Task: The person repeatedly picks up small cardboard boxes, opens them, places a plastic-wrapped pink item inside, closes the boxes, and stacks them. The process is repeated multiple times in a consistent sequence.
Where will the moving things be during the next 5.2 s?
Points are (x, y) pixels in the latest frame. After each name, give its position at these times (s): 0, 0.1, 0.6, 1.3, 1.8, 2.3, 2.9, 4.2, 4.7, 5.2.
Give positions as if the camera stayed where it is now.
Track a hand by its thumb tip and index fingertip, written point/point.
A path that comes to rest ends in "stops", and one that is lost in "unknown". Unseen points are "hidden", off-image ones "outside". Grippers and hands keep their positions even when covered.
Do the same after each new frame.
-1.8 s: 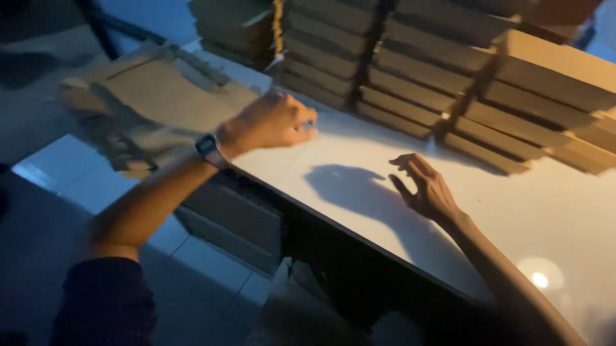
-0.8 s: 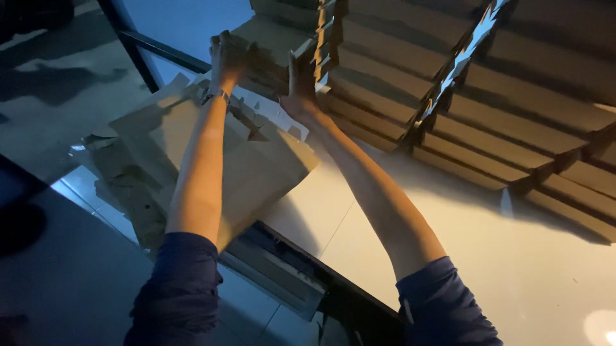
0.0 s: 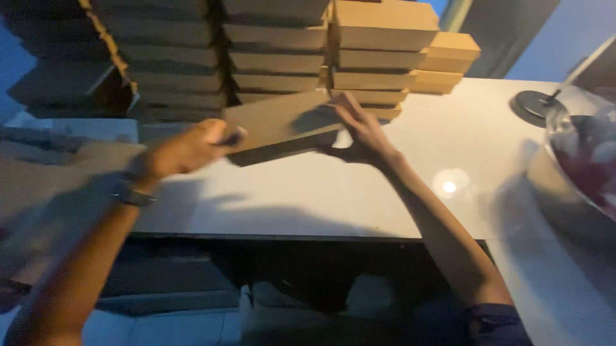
brown cardboard box: (283, 127) (334, 132) (362, 134) (364, 139) (360, 149) (350, 143) stops
plastic-wrapped spoon and pink item: hidden hidden hidden hidden hidden hidden outside (338, 134) (332, 121) (338, 122)
plastic-wrapped spoon and pink item: hidden hidden hidden hidden hidden hidden outside (360, 131) (387, 110) (384, 112)
left hand: (231, 161)/(225, 148) (279, 175)/(279, 145) (329, 142)/(318, 128) (327, 139)/(315, 125) (338, 157)/(338, 135) (331, 149)/(328, 134) (333, 149)/(330, 134) (348, 147)/(357, 147) (355, 130)/(359, 125) (325, 123)/(354, 129)
right hand: (339, 129)/(318, 104) (362, 149)/(368, 106) (380, 150)/(379, 127) (384, 155)/(378, 130) (421, 111)/(426, 104) (561, 120)/(555, 117) outside (360, 127)/(364, 126) (392, 99)/(387, 100) (387, 102)/(381, 106)

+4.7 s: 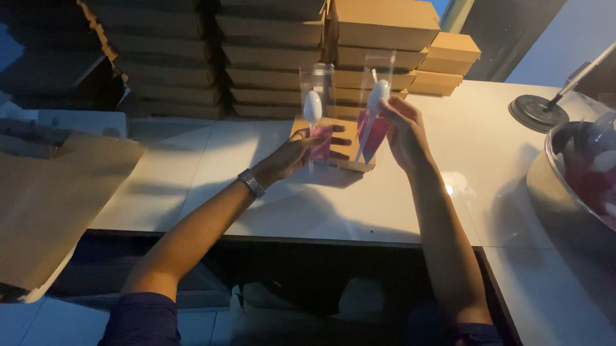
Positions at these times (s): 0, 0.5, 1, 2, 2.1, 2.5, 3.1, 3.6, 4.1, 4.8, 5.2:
plastic-wrapped spoon and pink item: (317, 121) (325, 122) (336, 135) (328, 139) (333, 136) (349, 136) (344, 127) (348, 125) (349, 103) (413, 104) (388, 135)
plastic-wrapped spoon and pink item: (373, 111) (368, 113) (496, 69) hidden hidden hidden hidden hidden hidden hidden hidden
left hand: (340, 131)/(345, 126) (311, 123)/(341, 130) (329, 142)/(331, 134) (328, 146)/(325, 125) (333, 152)/(332, 126) (329, 150)/(331, 119) (319, 124)/(314, 106) (319, 137)/(321, 133) (327, 131)/(325, 124) (327, 182)/(336, 138) (315, 167)/(324, 122)
right hand: (379, 100)/(374, 101) (371, 102)/(366, 107) (489, 77)/(492, 77) (343, 125)/(346, 117) (350, 124)/(354, 114) (379, 134)/(377, 131) (378, 127)/(378, 130) (380, 129)/(385, 124) (378, 114)/(381, 95) (428, 86)/(432, 85) (376, 123)/(372, 118)

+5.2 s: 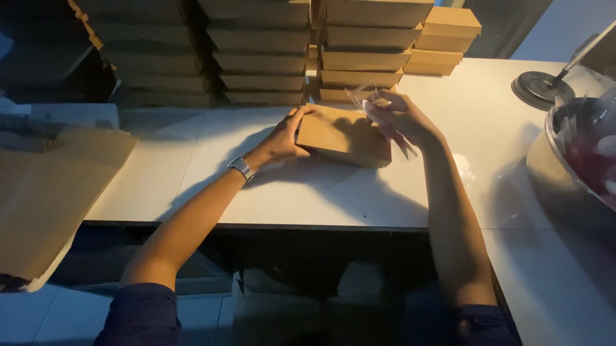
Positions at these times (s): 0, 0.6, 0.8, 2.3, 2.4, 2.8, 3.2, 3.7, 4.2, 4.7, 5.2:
brown cardboard box: (344, 136) (345, 121) (355, 113) (342, 127) (339, 123) (324, 114) (327, 114) (332, 112) (331, 122) (325, 128) (333, 112)
plastic-wrapped spoon and pink item: (383, 121) (366, 101) (401, 75) (339, 157) (337, 155) (327, 140) (327, 140) (327, 140) (327, 140) hidden hidden
left hand: (310, 157)/(318, 110) (321, 137)/(303, 87) (325, 152)/(310, 89) (289, 114)/(291, 119) (298, 99)/(303, 99) (282, 80)/(281, 81) (289, 88)/(290, 90) (280, 97)/(273, 100) (283, 101)/(293, 100) (291, 105)/(289, 109) (337, 132)/(335, 87)
right hand: (371, 109)/(367, 104) (359, 122)/(361, 95) (385, 98)/(397, 65) (348, 146)/(339, 131) (346, 147)/(344, 140) (355, 99)/(368, 115) (363, 104)/(366, 105) (369, 102)/(368, 99) (372, 113)/(367, 100) (361, 165)/(359, 94) (359, 98)/(371, 73)

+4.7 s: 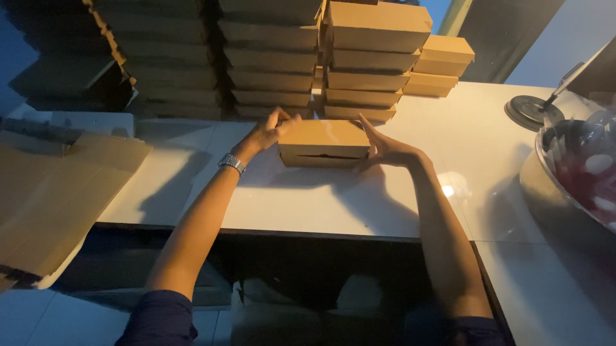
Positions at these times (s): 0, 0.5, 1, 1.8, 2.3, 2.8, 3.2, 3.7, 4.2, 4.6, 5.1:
brown cardboard box: (324, 142) (333, 127) (336, 126) (319, 106) (323, 110) (325, 110) (323, 112) (345, 136) (337, 117) (349, 128) (346, 123)
left hand: (294, 120)/(292, 124) (336, 145)/(335, 104) (331, 138)/(330, 106) (303, 110)/(318, 109) (326, 105)/(332, 109) (321, 98)/(327, 108) (314, 112)/(334, 111) (309, 125)/(333, 146) (328, 141)/(331, 128) (330, 150)/(341, 145) (330, 146)/(331, 126)
right hand: (358, 177)/(357, 112) (357, 115)/(368, 93) (359, 115)/(365, 91) (315, 165)/(324, 106) (323, 148)/(324, 135) (321, 151)/(320, 132) (323, 157)/(313, 117) (393, 105)/(382, 88) (380, 109)/(362, 103) (378, 113)/(359, 111) (397, 100)/(376, 94)

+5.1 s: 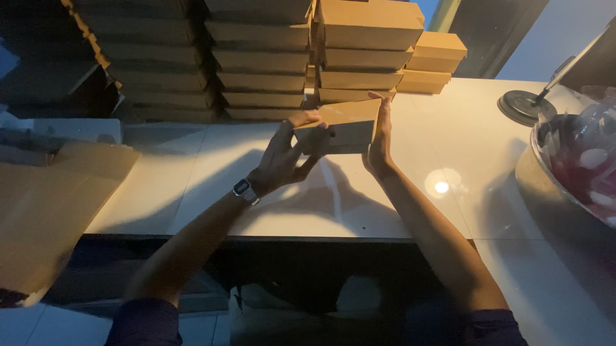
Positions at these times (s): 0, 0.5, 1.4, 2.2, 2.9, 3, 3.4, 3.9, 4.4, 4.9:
brown cardboard box: (339, 126) (340, 120) (340, 124) (327, 130) (326, 112) (325, 114) (328, 113) (352, 118) (340, 108) (327, 134)
left hand: (322, 151)/(323, 131) (318, 143)/(321, 131) (327, 188)/(327, 119) (317, 200)/(334, 129) (318, 142)/(307, 104) (310, 142)/(309, 106) (316, 140)/(309, 110) (324, 143)/(316, 116) (305, 139)/(319, 137) (318, 154)/(329, 161)
right hand: (390, 101)/(369, 95) (392, 96)/(381, 95) (357, 137)/(364, 94) (335, 127)/(327, 111) (331, 127)/(328, 107) (330, 127)/(329, 113) (331, 126)/(359, 110) (396, 88)/(402, 92) (422, 99)/(392, 86) (349, 121)/(340, 124)

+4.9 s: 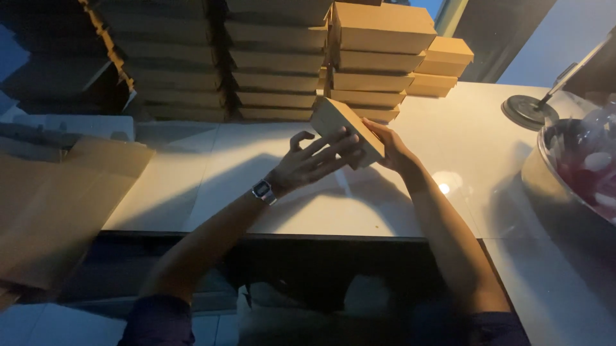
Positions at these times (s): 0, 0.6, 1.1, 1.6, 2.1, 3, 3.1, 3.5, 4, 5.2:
brown cardboard box: (348, 132) (357, 136) (454, 2) outside outside outside stops
brown cardboard box: (60, 81) (60, 81) (60, 81) (60, 81) (60, 81) (60, 81) (60, 81) (60, 81) (58, 89) (332, 144)
left hand: (339, 152)/(349, 159) (335, 162)/(356, 166) (327, 161)/(339, 143) (330, 162)/(332, 149) (330, 164)/(329, 154) (316, 156)/(310, 150) (303, 158)/(292, 153) (127, 112)/(93, 113) (20, 90)/outside (292, 150)/(280, 145)
right hand: (363, 120)/(353, 124) (376, 117)/(369, 115) (490, 5)/(486, 24) outside outside (332, 103)/(333, 104) (295, 147)/(299, 144) (168, 152)/(151, 128) (82, 118)/(88, 80) (365, 124)/(364, 124)

